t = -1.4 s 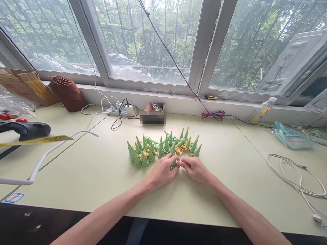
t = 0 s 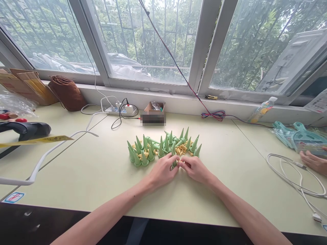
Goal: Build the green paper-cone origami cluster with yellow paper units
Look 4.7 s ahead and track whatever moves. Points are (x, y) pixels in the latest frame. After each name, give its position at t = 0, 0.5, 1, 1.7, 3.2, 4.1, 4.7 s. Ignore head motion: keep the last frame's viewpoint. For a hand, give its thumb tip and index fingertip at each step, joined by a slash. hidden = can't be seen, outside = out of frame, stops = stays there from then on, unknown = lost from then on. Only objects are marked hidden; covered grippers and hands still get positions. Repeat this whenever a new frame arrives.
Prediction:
left hand: (177, 165)/(180, 163) (177, 165)/(180, 163) (177, 165)/(180, 162) (177, 165)/(180, 162) (177, 165)/(180, 149) (178, 164)/(174, 142) (179, 166)/(178, 145)
right hand: (179, 162)/(183, 169) (180, 162)/(183, 169) (180, 162)/(183, 169) (180, 163)/(184, 169) (180, 161)/(189, 170) (180, 159)/(190, 168) (180, 161)/(180, 163)

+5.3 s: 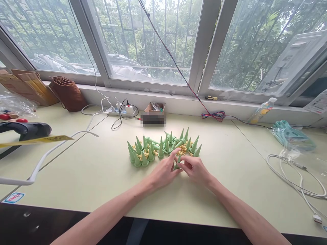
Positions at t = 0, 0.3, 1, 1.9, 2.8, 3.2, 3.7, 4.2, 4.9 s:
green paper cone: (178, 161) (179, 161) (179, 161) (180, 161) (182, 162) (185, 160) (184, 157) (183, 160) (181, 163)
left hand: (180, 168)/(182, 150) (180, 168)/(182, 151) (179, 168)/(183, 153) (180, 169)/(183, 154) (179, 163)/(186, 159) (181, 164)/(184, 157) (182, 166)/(183, 159) (182, 166)/(185, 162) (179, 167)/(182, 170)
right hand: (180, 163)/(180, 166) (180, 164)/(180, 165) (180, 163)/(180, 165) (182, 161)/(183, 164) (185, 156)/(188, 159) (187, 156)/(188, 158) (190, 152)/(189, 154) (188, 152)/(188, 156) (184, 154)/(186, 159)

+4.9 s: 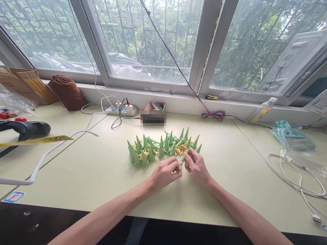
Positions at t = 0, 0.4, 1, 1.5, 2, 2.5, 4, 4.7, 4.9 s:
green paper cone: (181, 162) (181, 162) (180, 161) (180, 160) (178, 159) (177, 160) (165, 154) hidden hidden
left hand: (179, 167)/(182, 169) (179, 167)/(182, 170) (178, 164)/(177, 170) (178, 163)/(178, 167) (177, 162)/(179, 162) (177, 162)/(177, 164) (167, 151)/(168, 147) (174, 162)/(176, 164) (174, 160)/(175, 163)
right hand: (184, 153)/(186, 158) (184, 154)/(187, 160) (184, 154)/(185, 159) (185, 154)/(185, 158) (182, 158)/(179, 158) (181, 159)/(178, 160) (178, 161)/(175, 163) stops

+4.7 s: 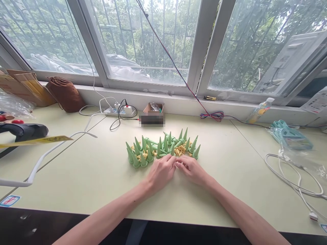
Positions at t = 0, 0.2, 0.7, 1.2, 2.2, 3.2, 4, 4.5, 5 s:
green paper cone: (172, 150) (172, 150) (172, 150) (172, 150) (172, 150) (172, 151) (172, 154) (172, 157) (171, 158)
left hand: (173, 163)/(175, 165) (173, 161)/(175, 164) (172, 161)/(172, 165) (166, 159)/(170, 158) (165, 162)/(169, 164) (170, 160)/(171, 159) (173, 161)/(176, 156) stops
right hand: (177, 163)/(174, 166) (177, 163)/(174, 166) (177, 163)/(174, 165) (177, 163)/(174, 165) (177, 164)/(174, 166) (177, 164)/(175, 167) (180, 158)/(177, 152) (177, 162)/(175, 156) (178, 162)/(177, 161)

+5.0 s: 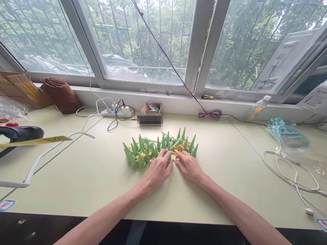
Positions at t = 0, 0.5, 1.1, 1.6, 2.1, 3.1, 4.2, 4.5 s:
small yellow paper unit: (176, 159) (175, 158) (176, 156) (176, 156) (175, 159) (176, 157) (177, 153) (177, 153)
right hand: (177, 161)/(176, 160) (178, 160)/(178, 162) (179, 157)/(180, 161) (179, 157)/(179, 161) (176, 160)/(176, 163) (177, 159)/(177, 162) (180, 156)/(177, 155) (181, 155)/(178, 154)

